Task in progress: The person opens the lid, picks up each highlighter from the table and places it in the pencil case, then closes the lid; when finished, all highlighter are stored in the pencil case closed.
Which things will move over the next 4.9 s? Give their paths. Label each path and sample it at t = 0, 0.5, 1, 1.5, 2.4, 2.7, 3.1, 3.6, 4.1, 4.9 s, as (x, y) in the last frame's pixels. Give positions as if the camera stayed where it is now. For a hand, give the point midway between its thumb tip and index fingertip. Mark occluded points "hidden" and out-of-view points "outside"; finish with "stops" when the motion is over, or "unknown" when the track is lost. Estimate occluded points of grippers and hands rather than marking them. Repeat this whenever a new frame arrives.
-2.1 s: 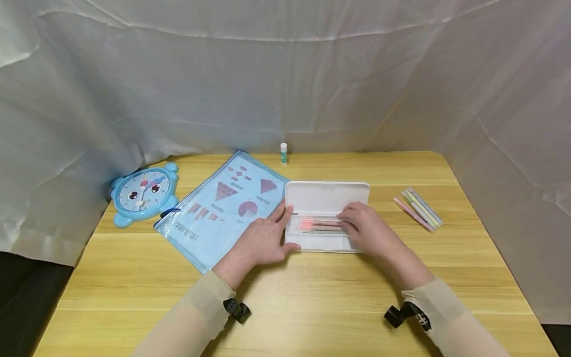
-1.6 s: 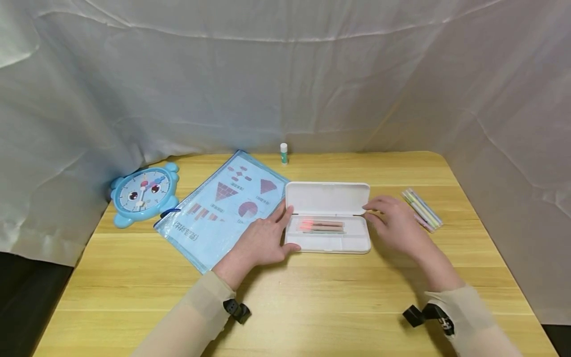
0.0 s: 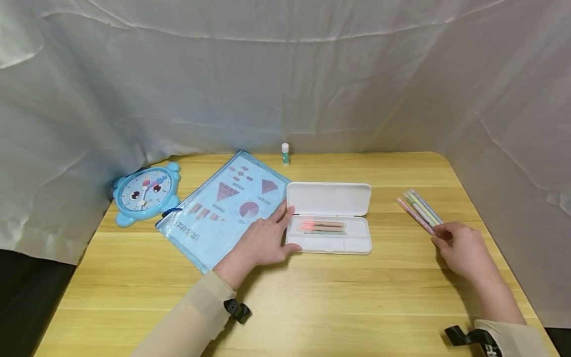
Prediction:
purple highlighter: (417, 215) (413, 216) (411, 214) (396, 203) (343, 217) (328, 219) stops
right hand: (434, 236) (425, 230) (427, 225) (410, 212) (357, 221) (346, 222) (341, 221) (339, 222) (364, 212) (423, 210)

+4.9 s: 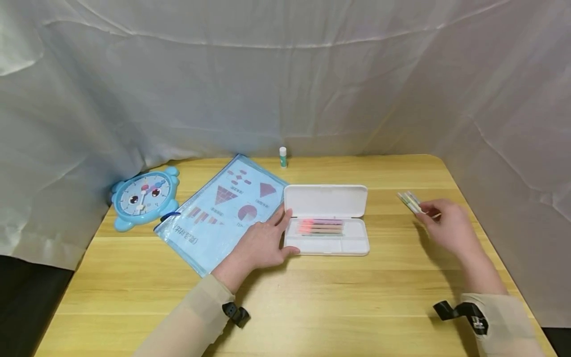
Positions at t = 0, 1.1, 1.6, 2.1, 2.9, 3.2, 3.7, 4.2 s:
green highlighter: (415, 209) (414, 210) (400, 203) (365, 212) (323, 236) (320, 244) stops
right hand: (420, 211) (421, 217) (406, 207) (376, 217) (335, 239) (331, 246) stops

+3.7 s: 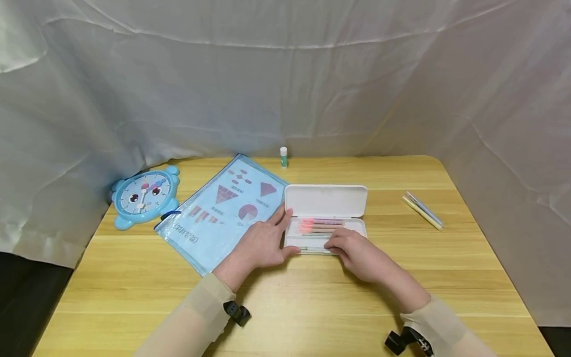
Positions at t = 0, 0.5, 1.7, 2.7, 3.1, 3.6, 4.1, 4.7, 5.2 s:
yellow highlighter: (421, 212) (421, 212) (421, 212) (421, 212) (420, 212) (418, 213) (412, 205) (387, 200) (360, 208)
right hand: (329, 250) (330, 248) (402, 211) (429, 219) (427, 223) (427, 218) (419, 210) (396, 208) (371, 215)

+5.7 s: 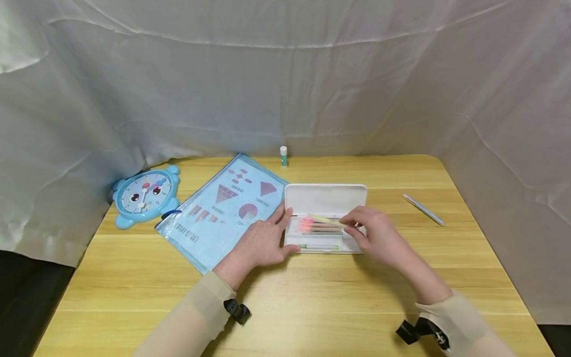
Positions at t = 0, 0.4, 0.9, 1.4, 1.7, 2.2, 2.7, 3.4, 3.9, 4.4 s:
yellow highlighter: (330, 221) (320, 234) (318, 241) stops
blue highlighter: (424, 209) (424, 209) (424, 209) (424, 209) (424, 209) (424, 209) (423, 209) (423, 209) (425, 211) (410, 198)
right hand: (344, 227) (330, 236) (326, 243) (327, 244) (331, 238) (363, 218) (406, 203) (428, 212) (431, 216) (417, 204)

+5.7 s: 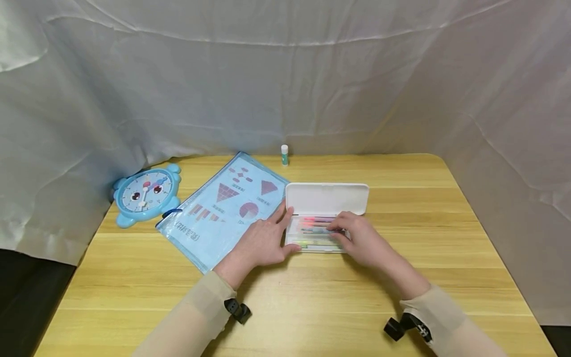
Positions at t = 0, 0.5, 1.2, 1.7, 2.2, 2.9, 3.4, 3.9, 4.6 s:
right hand: (330, 233) (326, 239) (325, 240) (329, 237) (359, 198) (368, 184) (362, 191) (363, 193) (365, 200)

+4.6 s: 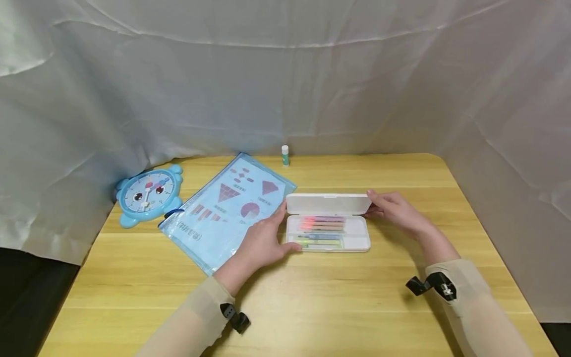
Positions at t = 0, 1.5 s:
right hand: (366, 200) (362, 224)

